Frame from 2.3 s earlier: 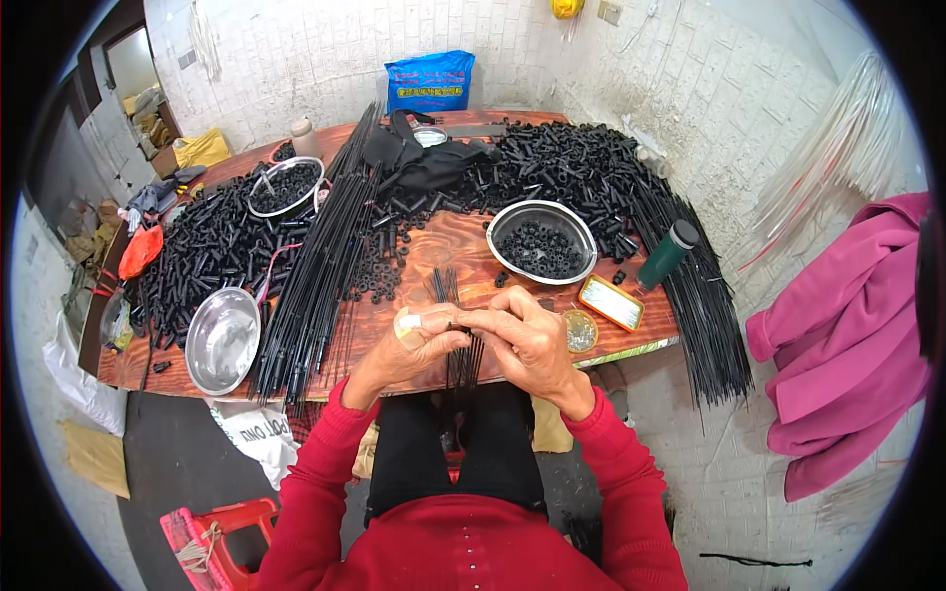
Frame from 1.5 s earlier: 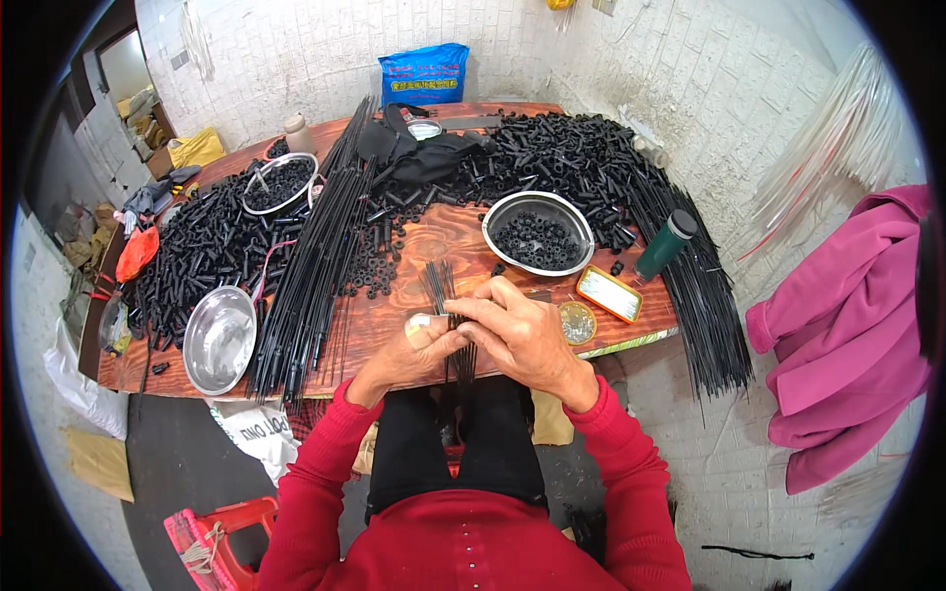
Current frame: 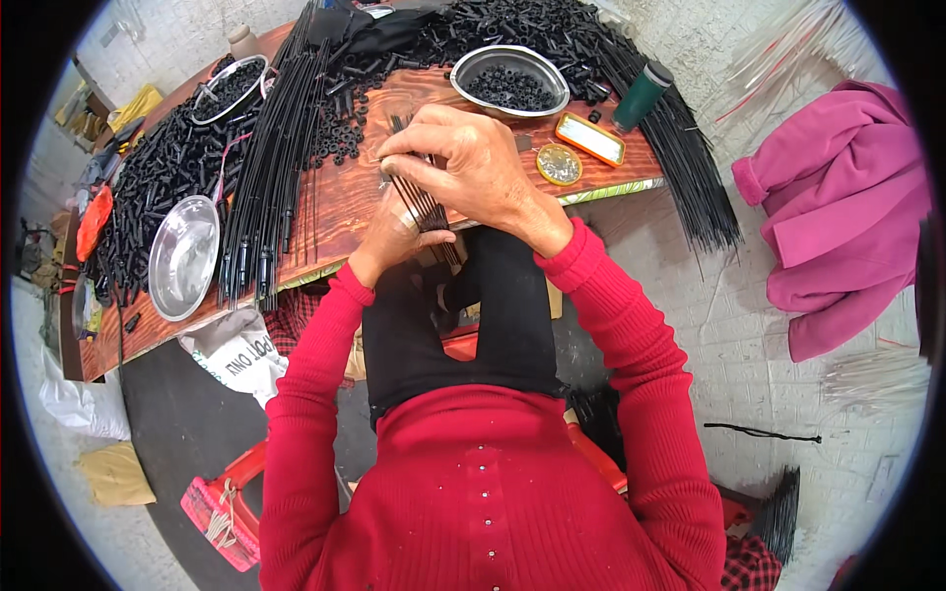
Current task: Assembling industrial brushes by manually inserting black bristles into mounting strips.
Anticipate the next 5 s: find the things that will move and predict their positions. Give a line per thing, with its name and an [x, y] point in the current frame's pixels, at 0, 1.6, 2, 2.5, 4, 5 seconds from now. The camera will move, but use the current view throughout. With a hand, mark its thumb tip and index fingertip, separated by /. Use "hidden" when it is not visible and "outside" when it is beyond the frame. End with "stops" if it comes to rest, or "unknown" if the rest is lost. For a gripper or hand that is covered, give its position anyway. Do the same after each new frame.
bundle of thin black rods: [424, 210] [428, 154] [442, 139] [426, 194] [430, 189] [433, 184]
thin metal wire: hidden hidden hidden [470, 243] [492, 234] [498, 240]
left hand: [448, 240]/[444, 184] [438, 226]/[442, 177] [447, 204]/[446, 176] [450, 242]/[444, 184] [446, 253]/[444, 181] [445, 254]/[443, 180]
right hand: [396, 163]/[393, 154] [408, 198]/[389, 171] [409, 197]/[388, 164] [452, 108]/[441, 108] [423, 140]/[432, 131] [423, 143]/[429, 123]

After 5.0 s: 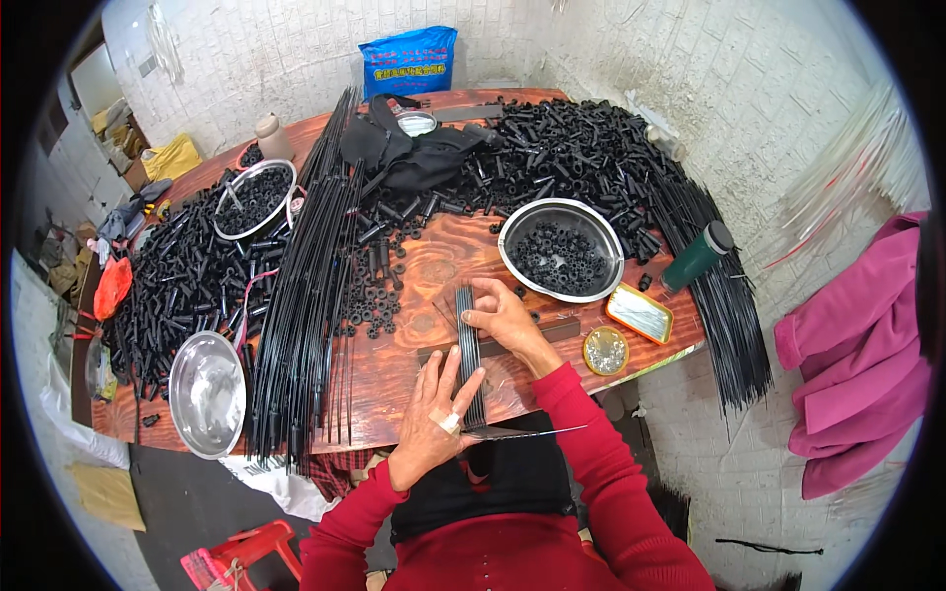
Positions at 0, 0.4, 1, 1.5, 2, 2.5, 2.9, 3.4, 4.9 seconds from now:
thin metal wire: [535, 433] [516, 429] [524, 448] [527, 456] [530, 463] [552, 461] [584, 450] [573, 448] [560, 461]
right hand: [463, 313]/[469, 284] [470, 299]/[473, 288] [462, 309]/[464, 303] [461, 307]/[460, 314] [452, 312]/[458, 322] [449, 321]/[466, 320] [464, 321]/[471, 319] [463, 304]/[464, 310] [448, 322]/[457, 294]

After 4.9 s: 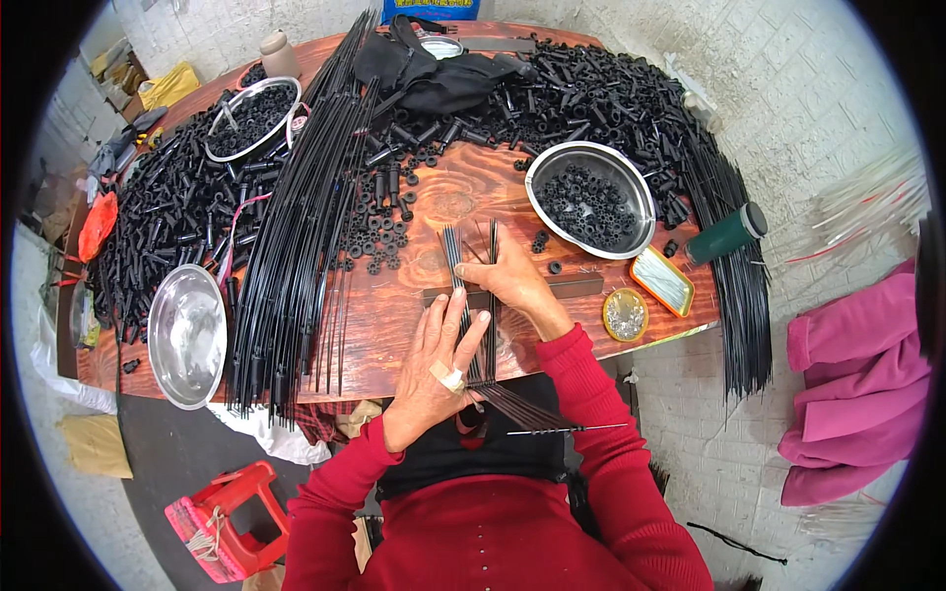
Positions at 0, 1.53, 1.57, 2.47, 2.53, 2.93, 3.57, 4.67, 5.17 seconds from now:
right hand: [458, 263]/[470, 233] [474, 226]/[476, 197] [476, 224]/[478, 196] [472, 236]/[489, 207] [472, 241]/[494, 210] [475, 255]/[501, 220] [483, 249]/[499, 215] [498, 259]/[519, 217] [483, 258]/[503, 218]

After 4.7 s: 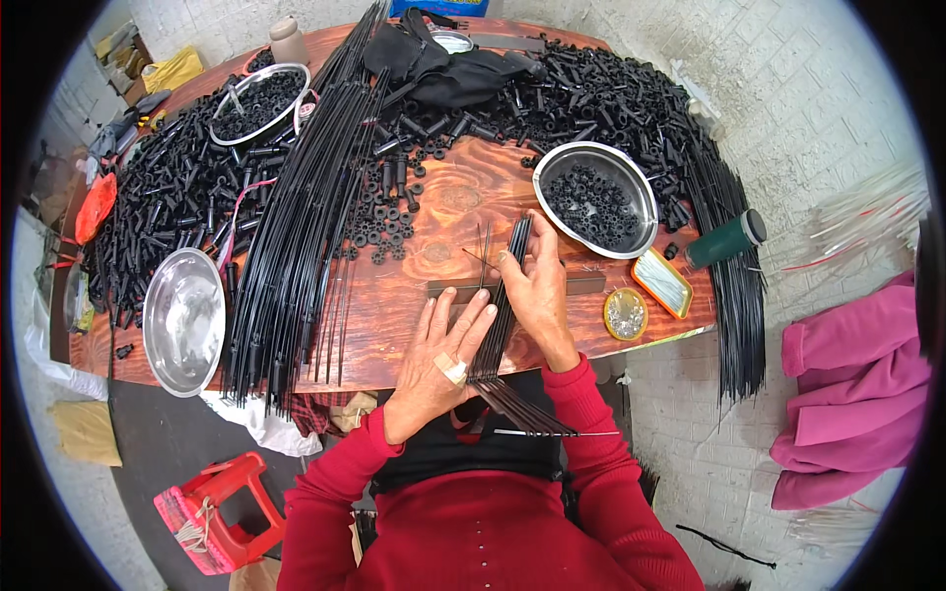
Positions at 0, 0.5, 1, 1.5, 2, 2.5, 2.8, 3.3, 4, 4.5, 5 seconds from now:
bundle of thin black rods: [498, 318] [496, 315] [478, 313] [476, 304] [488, 318] [493, 326] [494, 311] [497, 361] [505, 359] stops
thin metal wire: [556, 433] [565, 417] [558, 403] [529, 379] [510, 343] hidden hidden hidden [514, 321] stops
left hand: [487, 383]/[493, 306] [489, 384]/[493, 309] [485, 377]/[495, 303] [491, 379]/[501, 303] [484, 392]/[490, 303] [509, 364]/[525, 340] [500, 334]/[513, 309] [499, 346]/[504, 331] [499, 341]/[501, 325] stops
right hand: [506, 254]/[529, 213] [491, 253]/[512, 214] [485, 269]/[491, 259] [514, 427]/[499, 363] [478, 377]/[479, 358] [479, 366]/[481, 336] [484, 370]/[495, 327] [514, 354]/[516, 326] [526, 332]/[516, 315] stops

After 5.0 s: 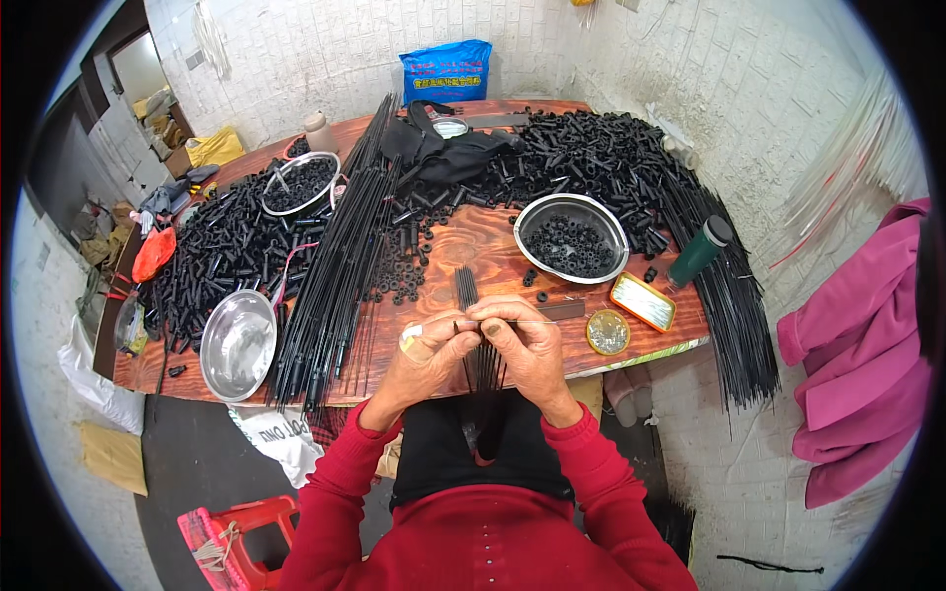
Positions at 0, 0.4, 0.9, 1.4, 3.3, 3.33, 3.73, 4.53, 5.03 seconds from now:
bundle of thin black rods: [480, 352] [476, 349] [484, 347] [470, 327] [469, 336] [468, 336] [469, 339] [463, 331] [464, 333]
thin metal wire: [482, 321] [482, 335] [483, 350] [483, 364] [460, 379] [459, 379] [485, 407] [511, 402] [512, 402]
thin metal wire: hidden hidden hidden hidden hidden hidden [592, 260] [465, 271] [464, 272]
left hand: [475, 338]/[476, 329] [477, 361]/[486, 338] [508, 390]/[504, 352] [491, 379]/[502, 343] [490, 402]/[490, 339] [489, 402]/[490, 338] [493, 400]/[488, 340] stops
right hand: [485, 324]/[475, 315] [479, 324]/[471, 314] [482, 324]/[464, 318] [450, 367]/[439, 357] [638, 299]/[639, 298] [639, 299]/[639, 298] [600, 273]/[596, 265] [495, 280]/[474, 265] [496, 280]/[473, 266]

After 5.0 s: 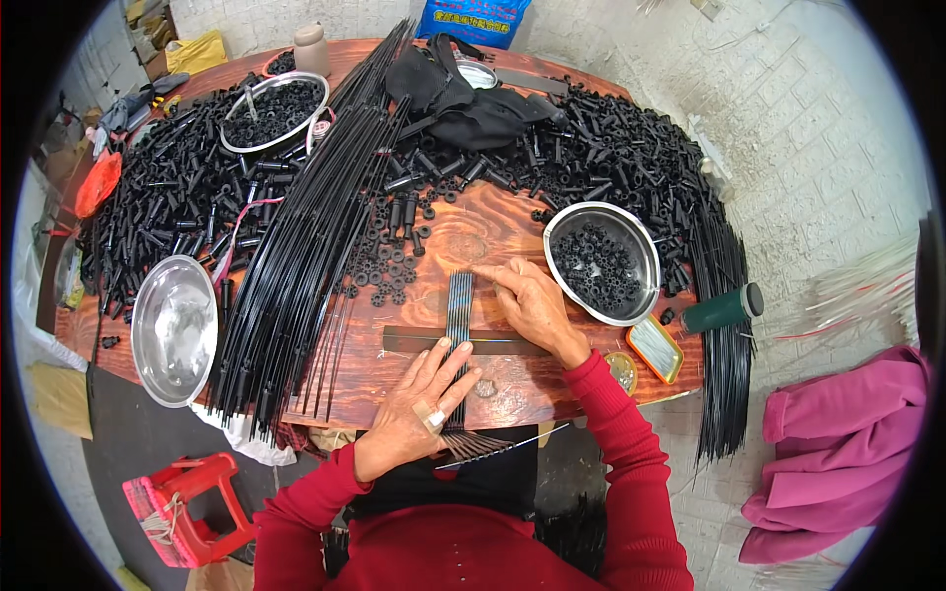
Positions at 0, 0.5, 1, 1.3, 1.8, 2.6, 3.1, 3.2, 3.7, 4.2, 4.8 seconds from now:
bundle of thin black rods: [458, 355] [457, 353] [458, 353] [458, 352] [459, 353] [459, 353] [460, 353] [461, 354] [459, 401] [458, 413] [461, 415]
thin metal wire: [506, 449] [506, 451] [509, 448] [512, 449] [517, 458] [519, 469] [519, 475] [520, 472] [490, 545] [490, 521] [482, 554]
left hand: [482, 438]/[479, 372] [481, 437]/[479, 372] [475, 437]/[480, 371] [480, 438]/[480, 372] [458, 438]/[480, 371] unknown
right hand: [505, 290]/[481, 267] [501, 280]/[481, 265] [493, 275]/[483, 268] [489, 277]/[481, 269] [491, 276]/[483, 268] [487, 273]/[482, 265] [494, 273]/[479, 255] [500, 275]/[485, 256] [525, 307]/[516, 293] [523, 344]/[511, 336] [459, 513]/[429, 494]

